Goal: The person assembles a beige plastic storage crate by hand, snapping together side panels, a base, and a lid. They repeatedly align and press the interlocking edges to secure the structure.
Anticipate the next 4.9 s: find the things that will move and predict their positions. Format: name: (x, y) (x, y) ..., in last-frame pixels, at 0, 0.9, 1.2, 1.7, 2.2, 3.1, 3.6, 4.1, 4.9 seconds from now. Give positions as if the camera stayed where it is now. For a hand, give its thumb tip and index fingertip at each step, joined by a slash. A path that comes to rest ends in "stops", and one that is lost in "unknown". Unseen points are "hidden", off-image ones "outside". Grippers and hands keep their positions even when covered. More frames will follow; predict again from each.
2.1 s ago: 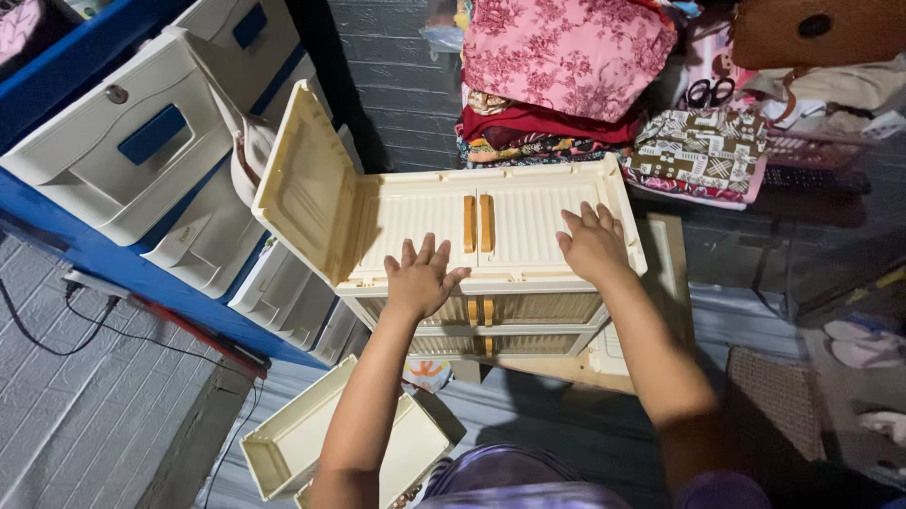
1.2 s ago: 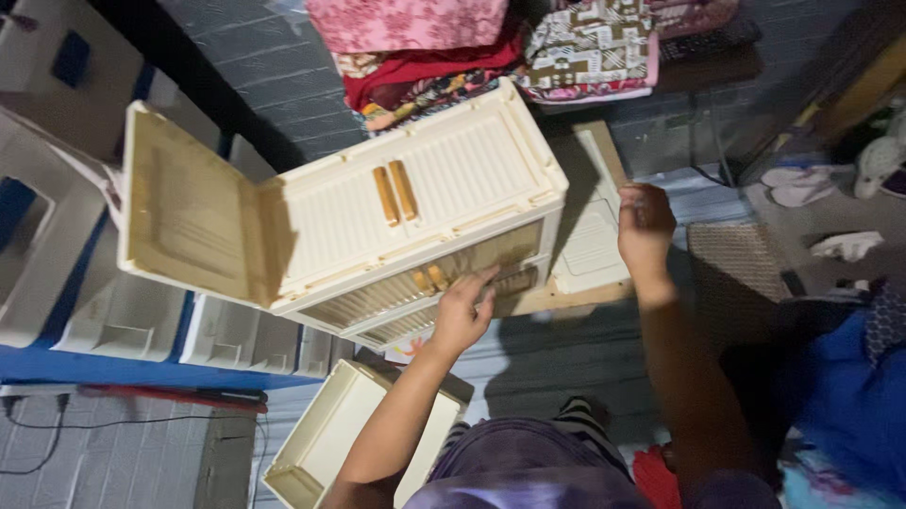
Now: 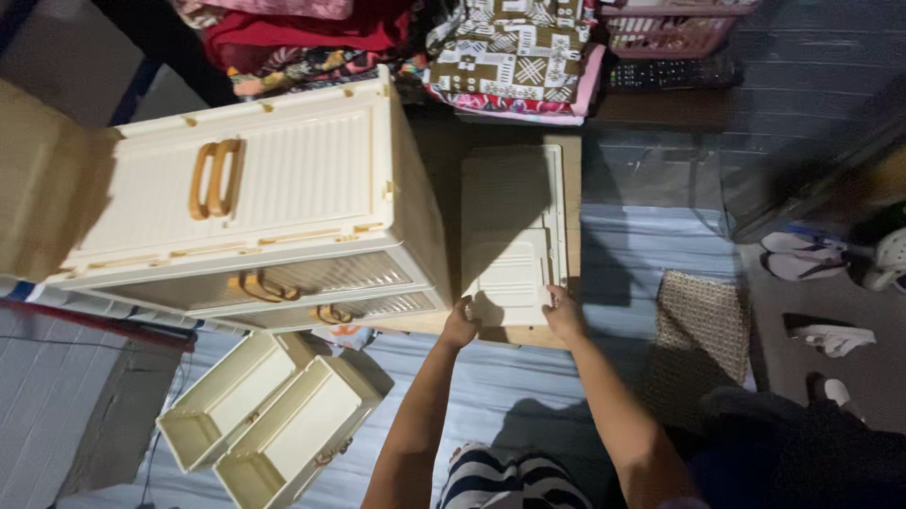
small beige ribbed side panel: (507, 279) (548, 255) (558, 250) (343, 262) (293, 263) (318, 142) (327, 149) stops
left hand: (482, 316)/(470, 290) (490, 306)/(472, 262) (451, 262)/(418, 209) (286, 271)/(277, 251) (233, 285)/(227, 255) (288, 180)/(272, 154) (297, 186)/(280, 160) (287, 192)/(270, 163) (327, 244)/(318, 207)
right hand: (543, 302)/(548, 281) (597, 278)/(588, 265) (615, 229)/(602, 221) (463, 183)/(444, 164) (415, 201)/(423, 160) (403, 125)/(405, 90) (399, 131)/(397, 93) (400, 140)/(399, 92) (459, 153)/(467, 124)

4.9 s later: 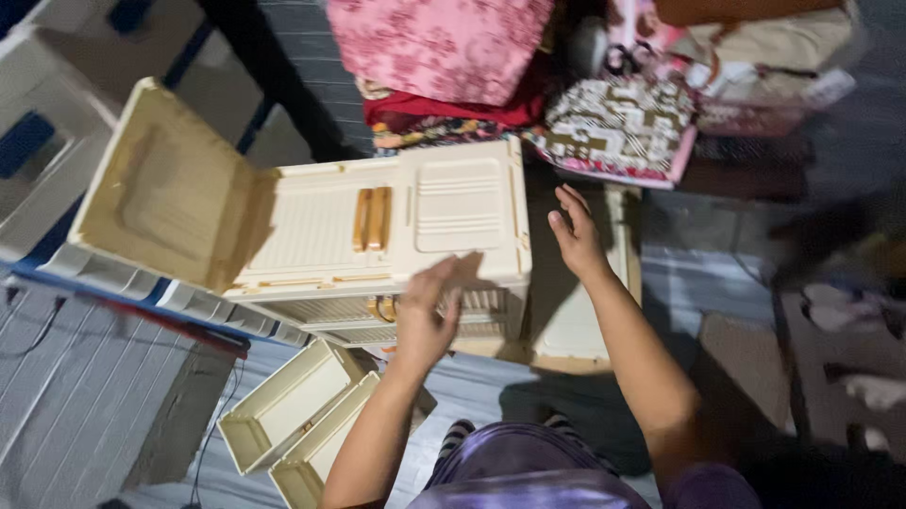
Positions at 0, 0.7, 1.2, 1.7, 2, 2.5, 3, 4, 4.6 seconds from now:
small beige ribbed side panel: (457, 212) (457, 212) (457, 212) (457, 212) (457, 212) (457, 212) (457, 212) (457, 212) (473, 193)
long beige ribbed panel: (573, 290) (573, 290) (573, 290) (566, 281) (560, 287) (604, 312) (618, 323) (389, 256) (375, 206)
left hand: (457, 292)/(453, 260) (568, 369)/(563, 329) (573, 359)/(541, 328) (551, 354)/(520, 331) (539, 346)/(526, 337) (590, 401)/(578, 382) (608, 367)/(604, 339) (344, 300)/(354, 281) (303, 242)/(312, 225)
right hand: (552, 213)/(558, 188) (645, 317)/(644, 309) (613, 336)/(610, 331) (587, 339)/(594, 324) (591, 340)/(600, 326) (643, 334)/(634, 341) (673, 349)/(668, 367) (565, 229)/(560, 213) (401, 297)/(400, 276)

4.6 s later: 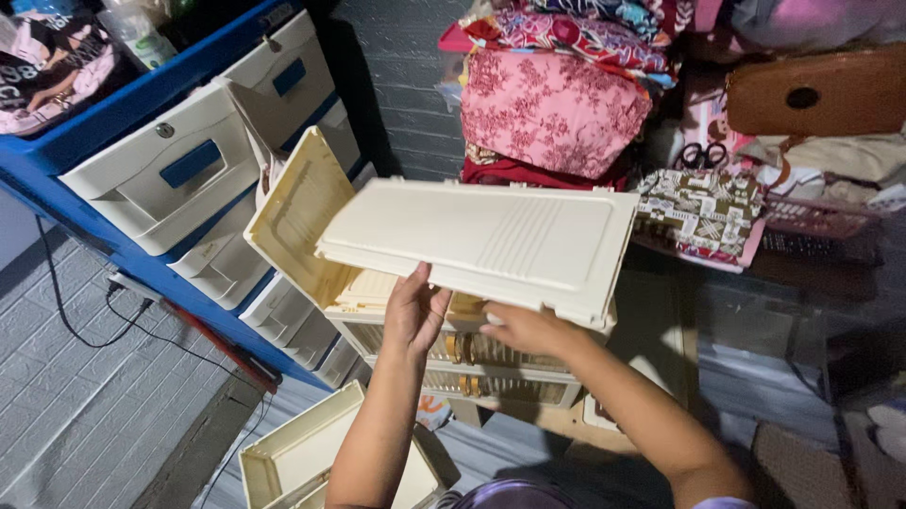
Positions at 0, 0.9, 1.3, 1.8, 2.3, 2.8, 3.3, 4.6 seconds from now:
small beige ribbed side panel: (571, 248) (586, 228) (626, 226) stops
long beige ribbed panel: (478, 247) (468, 225) (467, 257) (467, 262) (459, 261) (465, 264) (463, 267) (464, 275)
left hand: (421, 267)/(429, 254) (409, 264)/(420, 255) (445, 283)/(451, 278) (452, 286)/(450, 273) (457, 290)/(458, 281) (457, 306)/(459, 308) (347, 306)/(359, 303) (313, 314)/(278, 288)
right hand: (485, 333)/(484, 314) (587, 267)/(591, 249) (641, 243)/(658, 253) (619, 264)/(626, 258) (478, 292)/(477, 262) (461, 273)/(471, 246) (431, 242)/(442, 212) (397, 263)/(402, 230)

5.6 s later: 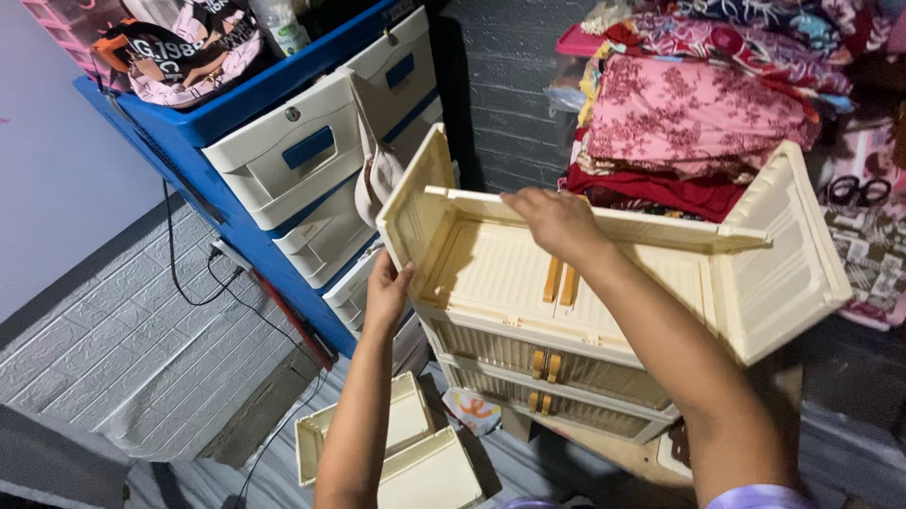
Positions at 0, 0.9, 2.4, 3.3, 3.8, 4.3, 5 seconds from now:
long beige ribbed panel: (595, 229) (604, 186) (592, 179) (593, 177) (596, 180) (592, 183) (599, 194)
yellowish beige hinged side panel: (418, 209) (422, 215) (418, 223) (422, 222) (430, 231) stops
left hand: (412, 265)/(407, 243) (415, 165)/(422, 141) (432, 141)/(451, 128) (418, 146)/(451, 146) (423, 163)/(455, 160) (431, 162)/(430, 143) (455, 166)/(441, 124)
right hand: (536, 212)/(508, 195) (465, 167)/(461, 133) (446, 146)/(455, 133) (452, 165)/(458, 134) (456, 162)/(459, 131) (462, 183)/(448, 154) (476, 219)/(474, 209)

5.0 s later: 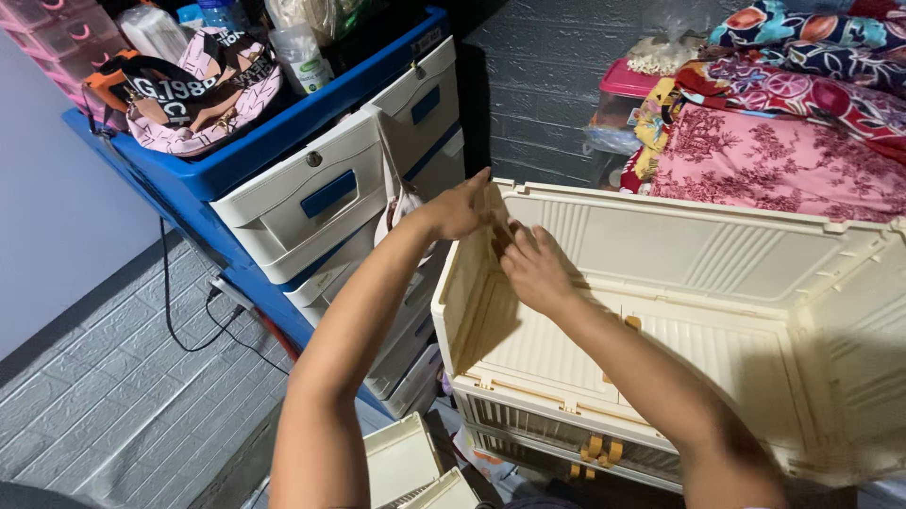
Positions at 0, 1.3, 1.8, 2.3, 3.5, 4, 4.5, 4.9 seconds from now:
small beige ribbed side panel: (855, 353) (855, 353) (855, 353) (855, 353) (847, 341) (825, 337) (829, 349) (821, 354)
long beige ribbed panel: (662, 250) (682, 249) (666, 250) (666, 250) (666, 250) (663, 246) (676, 253) (667, 253)
left hand: (501, 217)/(482, 166) (532, 193)/(514, 193) (484, 215)/(492, 192) (586, 351)/(595, 290) (859, 321)/(881, 263) (839, 308)/(868, 254) (841, 314)/(867, 257) (848, 293)/(828, 254)
right hand: (516, 271)/(513, 258) (512, 285)/(515, 275) (538, 288)/(526, 271) (600, 319)/(597, 274) outside/(905, 207) (874, 231)/(852, 208) (878, 243)/(861, 218) (890, 235)/(845, 226)

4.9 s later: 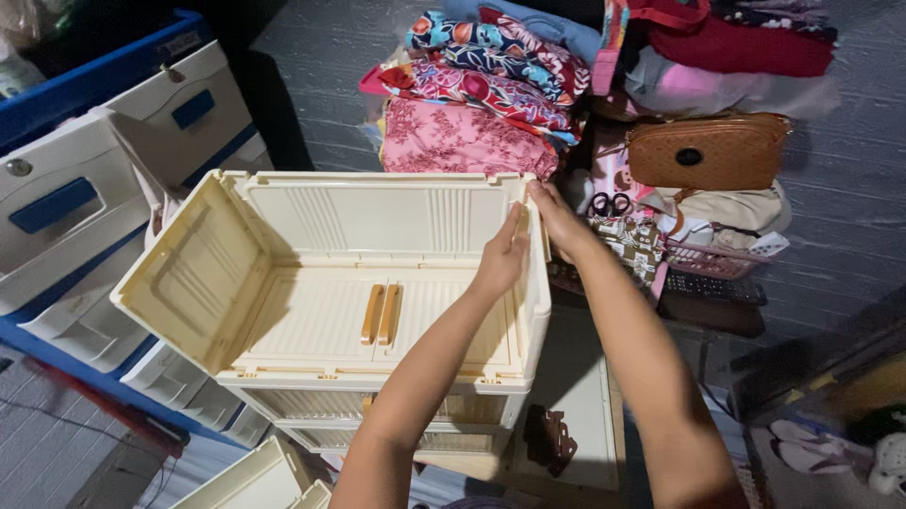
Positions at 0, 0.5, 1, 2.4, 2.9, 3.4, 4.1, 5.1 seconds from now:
beige door panel with orange handles: (381, 314) (381, 314) (381, 314) (381, 314) (381, 314) (381, 314) (384, 306) (355, 334)
left hand: (524, 232)/(515, 206) (502, 218)/(517, 209) (497, 225)/(516, 228) (514, 239)/(524, 247) (473, 283)/(472, 268) (502, 277)/(488, 259) (508, 260)/(496, 245) (523, 299)/(526, 288)
right hand: (535, 184)/(527, 184) (547, 188)/(529, 193) (554, 198)/(525, 208) (544, 218)/(514, 229) (509, 257)/(503, 238) (510, 264)/(504, 246) (512, 265)/(508, 244) (553, 262)/(541, 264)

